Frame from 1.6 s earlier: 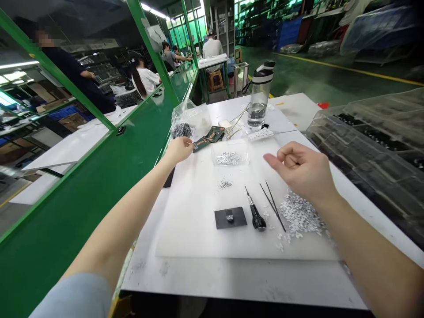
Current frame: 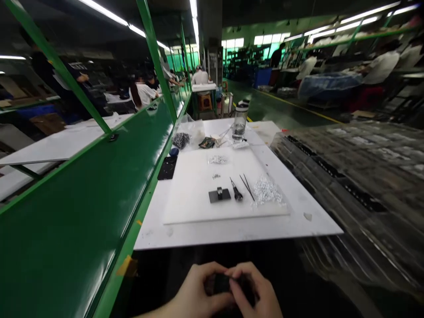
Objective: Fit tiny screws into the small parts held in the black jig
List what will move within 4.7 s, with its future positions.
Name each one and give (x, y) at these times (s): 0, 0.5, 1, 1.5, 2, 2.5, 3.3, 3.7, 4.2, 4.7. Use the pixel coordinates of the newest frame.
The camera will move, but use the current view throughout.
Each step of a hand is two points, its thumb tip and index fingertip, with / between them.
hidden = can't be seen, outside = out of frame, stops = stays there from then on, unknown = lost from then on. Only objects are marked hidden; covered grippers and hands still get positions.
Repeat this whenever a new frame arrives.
dark green snack packet: (222, 284) (230, 290) (233, 290) (230, 288) (230, 286) (235, 278) (237, 294) (238, 293) (238, 299) (239, 290)
small bright green sachet: hidden hidden hidden hidden hidden (230, 270) (228, 295) (231, 292) (231, 297) (231, 291)
left hand: (242, 302)/(234, 281) (241, 311)/(234, 298) (236, 301)/(227, 292) (233, 294)/(230, 301) (232, 294)/(229, 301) (229, 280)/(229, 295) (220, 283)/(237, 285) (223, 282)/(232, 290) (232, 310)/(237, 289) (224, 285)/(233, 291)
right hand: (233, 280)/(231, 281) (241, 282)/(235, 282) (243, 284)/(231, 283) (238, 276)/(234, 284) (234, 273)/(231, 280) (231, 295)/(226, 290) (238, 301)/(239, 294) (238, 298)/(239, 302) (242, 305)/(241, 308) (239, 302)/(237, 292)

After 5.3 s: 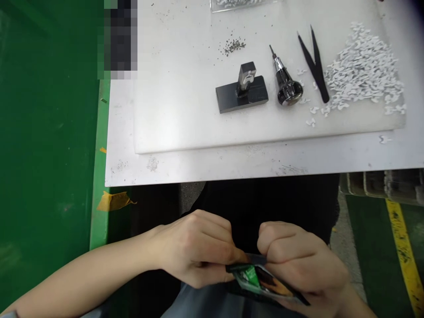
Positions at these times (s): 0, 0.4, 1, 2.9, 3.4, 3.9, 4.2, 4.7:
dark green snack packet: (265, 282) (258, 276) (260, 279) (258, 260) (260, 258) (256, 239) (256, 227) (247, 240)
small bright green sachet: (249, 276) (244, 267) (246, 270) hidden hidden hidden hidden hidden
left hand: (243, 278)/(261, 278) (247, 286)/(246, 272) (249, 280)/(252, 270) (244, 266)/(250, 255) (248, 260)/(257, 254) (242, 242)/(262, 231) (241, 227)/(263, 226) (235, 234)/(250, 230)
right hand: (274, 290)/(270, 301) (264, 289)/(272, 297) (268, 298)/(275, 299) unknown

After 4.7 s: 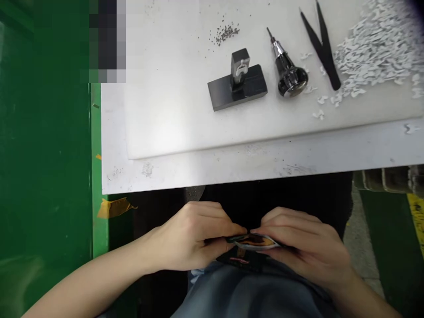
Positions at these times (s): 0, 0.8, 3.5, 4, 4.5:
dark green snack packet: (249, 248) (247, 253) (240, 243) (237, 243) (238, 219)
left hand: (236, 242)/(253, 237) (238, 240)/(254, 236) (228, 233)/(242, 228) (231, 232)/(240, 230) (223, 215)/(233, 211)

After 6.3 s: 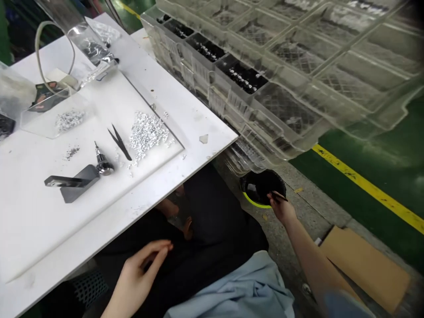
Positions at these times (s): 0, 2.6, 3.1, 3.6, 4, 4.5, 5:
small white plastic part: hidden hidden hidden (48, 148) (57, 169) (67, 192) (65, 193)
right hand: (273, 189)/(271, 188) (106, 155)/(103, 157) (78, 152)/(86, 148) (48, 155)/(48, 148) (40, 181)/(10, 189) (92, 158)/(84, 164) (105, 147)/(89, 137)

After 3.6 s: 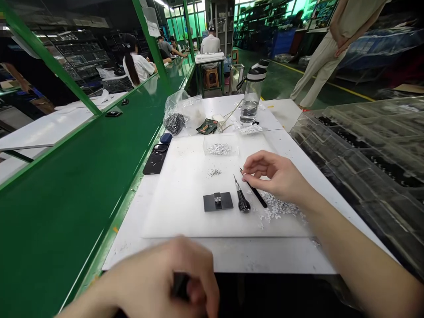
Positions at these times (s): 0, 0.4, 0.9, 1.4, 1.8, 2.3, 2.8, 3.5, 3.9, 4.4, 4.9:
black tweezers: (255, 190) (255, 190) (255, 190) (255, 190) (254, 134) (247, 172) (248, 170) (255, 168) (254, 181) stops
small white plastic part: (243, 173) (232, 185) (220, 199) stops
right hand: (244, 179)/(243, 173) (226, 189)/(220, 188) (246, 187)/(239, 188) (247, 180)/(238, 166) (247, 149)/(233, 148) (225, 170)/(220, 168) (227, 174)/(223, 171) (232, 177)/(228, 175) (232, 192)/(225, 190) (232, 195)/(223, 193) (233, 196)/(224, 192)

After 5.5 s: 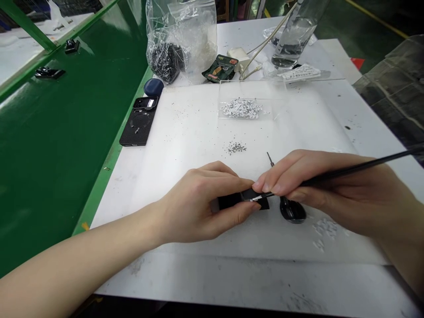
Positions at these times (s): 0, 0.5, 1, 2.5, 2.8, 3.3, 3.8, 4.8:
black tweezers: (341, 172) (342, 179) (311, 140) (305, 151) (305, 154) (304, 150) (306, 151) (342, 175)
right hand: (284, 194)/(278, 196) (285, 196)/(278, 200) (265, 153)/(260, 146) (264, 154)/(259, 149) (265, 157)/(259, 150) (265, 155)/(259, 147) (264, 156)/(258, 148) (287, 196)/(283, 196)

